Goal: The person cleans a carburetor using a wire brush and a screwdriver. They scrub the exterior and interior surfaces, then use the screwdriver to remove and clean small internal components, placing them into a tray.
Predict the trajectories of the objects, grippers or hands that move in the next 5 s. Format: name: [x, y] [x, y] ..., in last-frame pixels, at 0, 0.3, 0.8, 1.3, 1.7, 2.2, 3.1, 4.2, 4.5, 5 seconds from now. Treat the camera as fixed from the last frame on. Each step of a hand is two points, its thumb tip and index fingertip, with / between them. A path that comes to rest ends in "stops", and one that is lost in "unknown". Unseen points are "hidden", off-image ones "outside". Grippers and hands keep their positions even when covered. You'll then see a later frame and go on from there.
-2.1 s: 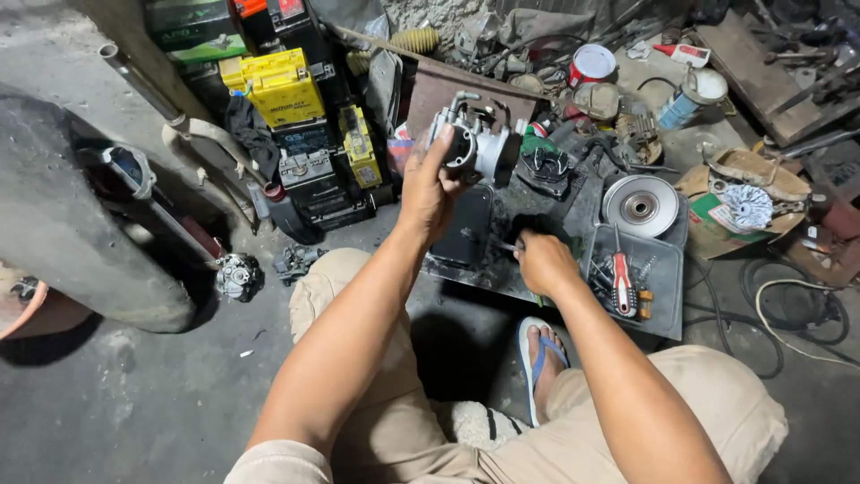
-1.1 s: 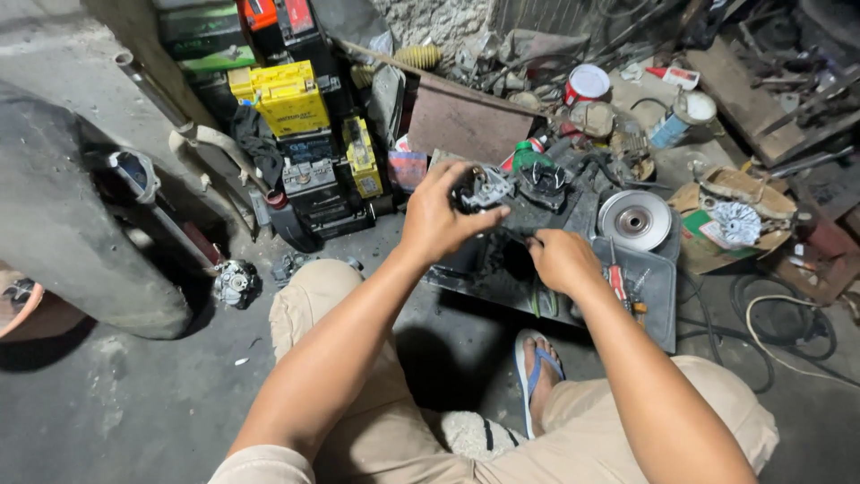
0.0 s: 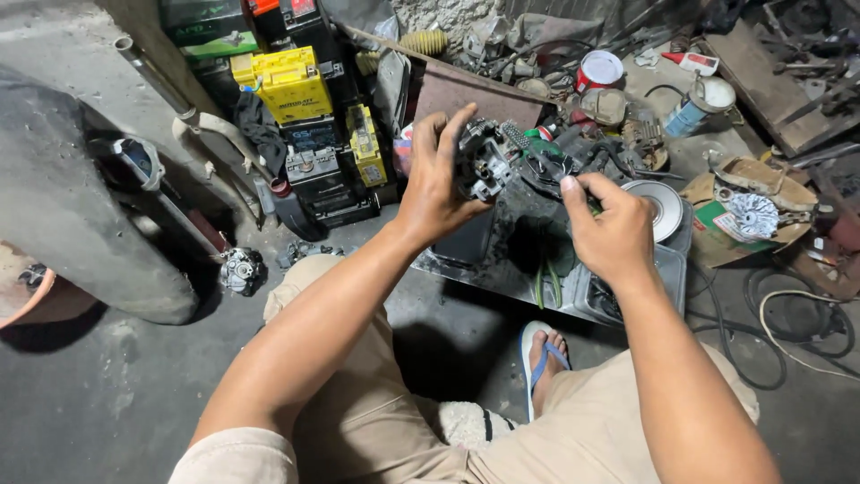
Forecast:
silver metal carburetor: [485, 160] [483, 163] [482, 161] [483, 163] [479, 162] [481, 164] [496, 169] [521, 179] [515, 185] [484, 168]
small green-handled brush: [555, 171] [550, 178] [542, 183] [540, 179] [542, 181] [549, 180] [561, 160] [580, 139] [607, 145] [534, 145]
left hand: [489, 203]/[470, 107] [489, 190]/[484, 120] [487, 194]/[493, 132] [482, 196]/[504, 147] [476, 195]/[490, 136] [494, 195]/[465, 117] [493, 206]/[520, 160] [516, 219]/[540, 207] [522, 267]/[472, 110] [485, 180]/[478, 174]
right hand: [573, 183]/[568, 192] [565, 188]/[564, 198] [554, 191]/[553, 198] [554, 191]/[550, 197] [556, 193]/[553, 202] [567, 192]/[563, 205] [555, 185]/[556, 188] [544, 185]/[544, 131] [550, 182]/[550, 130] [505, 182]/[533, 149]

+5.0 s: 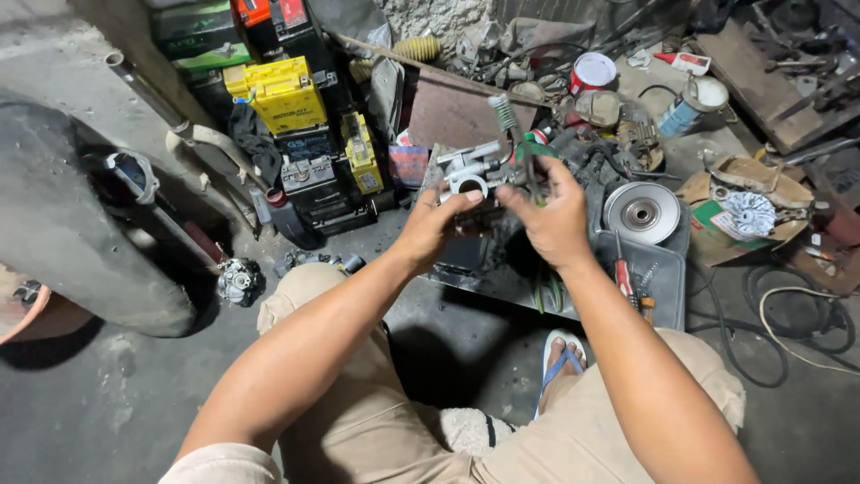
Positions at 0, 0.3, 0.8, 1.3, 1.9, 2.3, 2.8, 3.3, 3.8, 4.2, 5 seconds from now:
silver metal carburetor: [474, 180] [463, 170] [471, 173] [474, 177] [474, 164] [483, 176] [483, 174] [448, 148] [436, 144] [444, 146] [436, 146]
small green-handled brush: [523, 157] [556, 149] [541, 151] [530, 166] [526, 161] [531, 162] [532, 155] [525, 187] [517, 183] [523, 180] [520, 188]
left hand: [476, 192]/[470, 187] [468, 177]/[460, 169] [479, 183]/[461, 163] [449, 145]/[448, 153] [491, 180]/[448, 127] [502, 210]/[462, 130] [505, 204]/[460, 124] [484, 171]/[416, 119] [473, 159]/[407, 131] [478, 162]/[410, 127] [470, 160]/[402, 128]
right hand: [496, 194]/[522, 160] [525, 182]/[526, 180] [526, 176]/[523, 209] [500, 198]/[510, 185] [499, 207]/[515, 188] [508, 214]/[519, 195] [507, 209]/[513, 197] [537, 196]/[538, 191] [529, 204]/[531, 198] [537, 196]/[537, 190] [535, 205]/[534, 196]

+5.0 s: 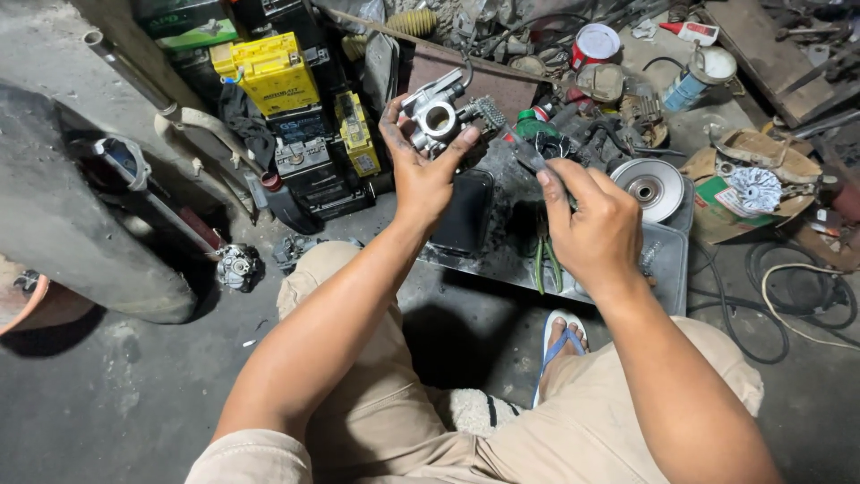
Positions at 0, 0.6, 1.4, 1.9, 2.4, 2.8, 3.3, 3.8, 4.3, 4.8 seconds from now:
silver metal carburetor: [439, 116] [448, 116] [446, 115] [449, 114] [448, 112] [452, 116] [451, 119] [464, 126] [453, 125] [464, 127]
small green-handled brush: [529, 159] [526, 157] [530, 155] [526, 157] [520, 154] [527, 161] [529, 185] [538, 180] [520, 172] [539, 169]
left hand: [475, 130]/[403, 97] [489, 135]/[412, 93] [480, 136]/[411, 97] [480, 136]/[411, 95] [487, 133]/[412, 88] [482, 139]/[412, 86] [460, 156]/[452, 86] [469, 159]/[477, 102] [467, 154]/[463, 93] [469, 162]/[476, 99]
right hand: [544, 177]/[544, 167] [536, 174]/[540, 163] [543, 171]/[543, 165] [538, 175]/[540, 166] [533, 172]/[531, 162] [542, 178]/[537, 172] [518, 206]/[545, 195] [555, 185]/[568, 185] [537, 185]/[567, 208] [556, 175]/[568, 178]

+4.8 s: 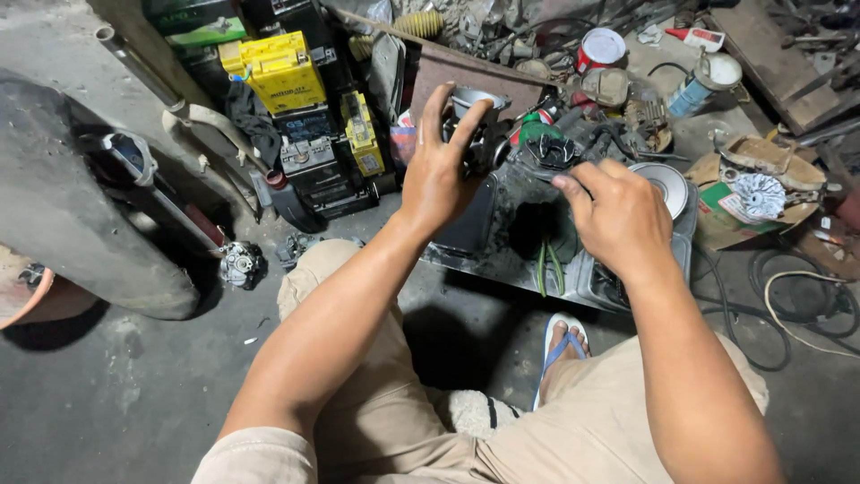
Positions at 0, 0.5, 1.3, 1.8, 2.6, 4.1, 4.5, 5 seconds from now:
silver metal carburetor: [473, 129] [466, 126] [467, 113] [473, 124] [475, 130] [483, 129] [486, 134] [497, 140]
small green-handled brush: [547, 172] [541, 189] [559, 166] [552, 161] [542, 165] [575, 148] [580, 148] [589, 153]
left hand: [477, 164]/[486, 102] [470, 157]/[478, 96] [489, 147]/[436, 78] [494, 157]/[443, 87] [503, 164]/[454, 93] [502, 161]/[456, 91] [503, 168]/[464, 92] [514, 177]/[480, 97]
right hand: [563, 179]/[575, 182] [531, 199]/[568, 197] [567, 189]/[580, 183] [561, 180]/[566, 170] [554, 181]/[559, 165] [586, 173]/[595, 154] [591, 173]/[601, 155] [606, 162]/[603, 151]

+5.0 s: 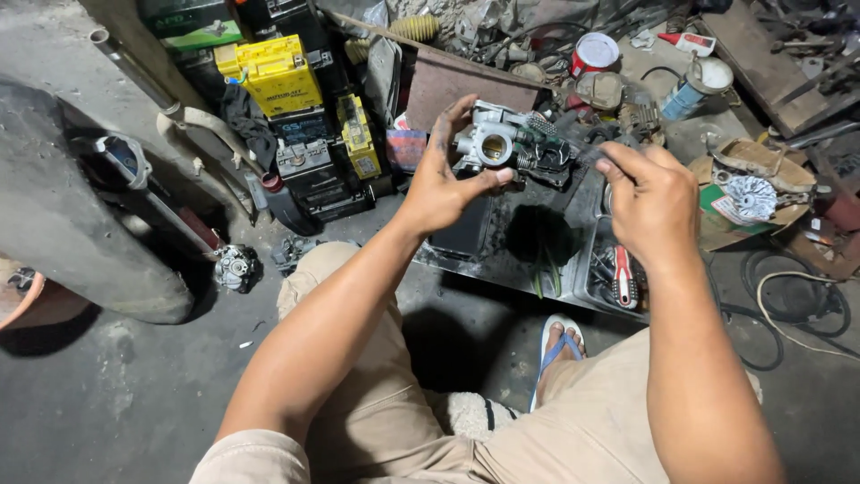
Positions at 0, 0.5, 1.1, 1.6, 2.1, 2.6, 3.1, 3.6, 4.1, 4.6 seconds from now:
silver metal carburetor: [494, 140] [495, 144] [491, 143] [490, 144] [499, 163] [502, 164] [502, 151] [482, 127] [471, 126] [473, 115]
small green-handled brush: [586, 153] [585, 152] [581, 152] [576, 155] [559, 161] [553, 156] [567, 149] [582, 154] [552, 154] [565, 143]
left hand: [511, 176]/[477, 97] [513, 180]/[479, 101] [510, 178]/[476, 100] [508, 177]/[472, 100] [507, 202]/[475, 90] [512, 202]/[475, 92] [519, 191]/[474, 95] [483, 152]/[451, 96] [425, 102]/[472, 112] [453, 106]/[490, 113]
right hand: [602, 162]/[599, 151] [601, 166]/[601, 151] [598, 168]/[596, 156] [594, 169]/[592, 158] [574, 175]/[575, 164] [570, 170]/[569, 159] [579, 167]/[580, 155] [597, 169]/[596, 157] [561, 166]/[562, 155] [572, 157]/[574, 148]

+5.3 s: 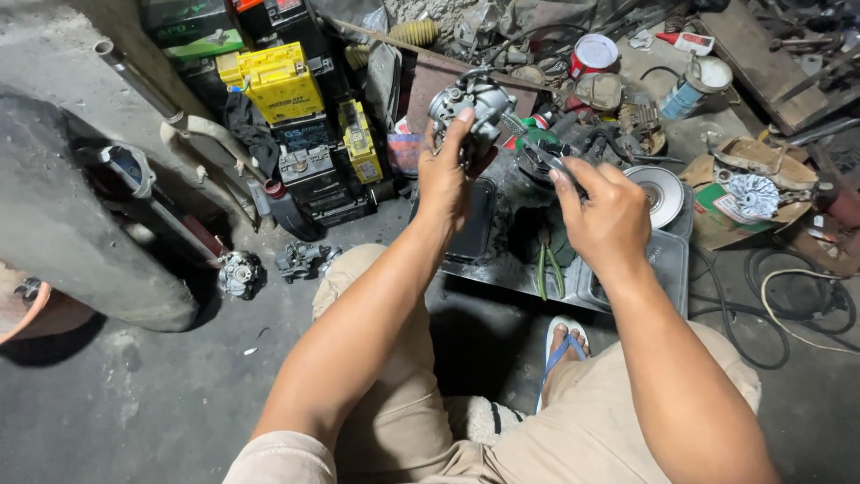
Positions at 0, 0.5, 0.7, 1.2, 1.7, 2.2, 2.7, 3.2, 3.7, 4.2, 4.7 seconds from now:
silver metal carburetor: [472, 116] [487, 128] [490, 127] [485, 121] [485, 117] [476, 124] [482, 131] [478, 120] [483, 114] [481, 127] [473, 121]
small green-handled brush: [547, 156] [555, 143] [556, 143] [547, 147] [554, 144] [557, 145] [562, 147] [550, 151] [544, 154] [552, 140] [557, 144]
left hand: [472, 111]/[450, 113] [481, 119]/[471, 124] [468, 111]/[453, 118] [497, 126]/[457, 119] [483, 117]/[504, 130] [479, 116]/[495, 134] [458, 112]/[494, 134] [471, 117]/[480, 133] [502, 131]/[466, 116] [452, 105]/[487, 125] [427, 111]/[499, 120]
right hand: [558, 178]/[561, 166] [564, 164]/[568, 152] [563, 164]/[567, 155] [552, 168]/[558, 153] [563, 161]/[565, 151] [560, 163]/[566, 153] [573, 161]/[575, 151] [559, 166]/[563, 163] [554, 168]/[550, 169] [568, 158]/[572, 150] [566, 161]/[574, 149]

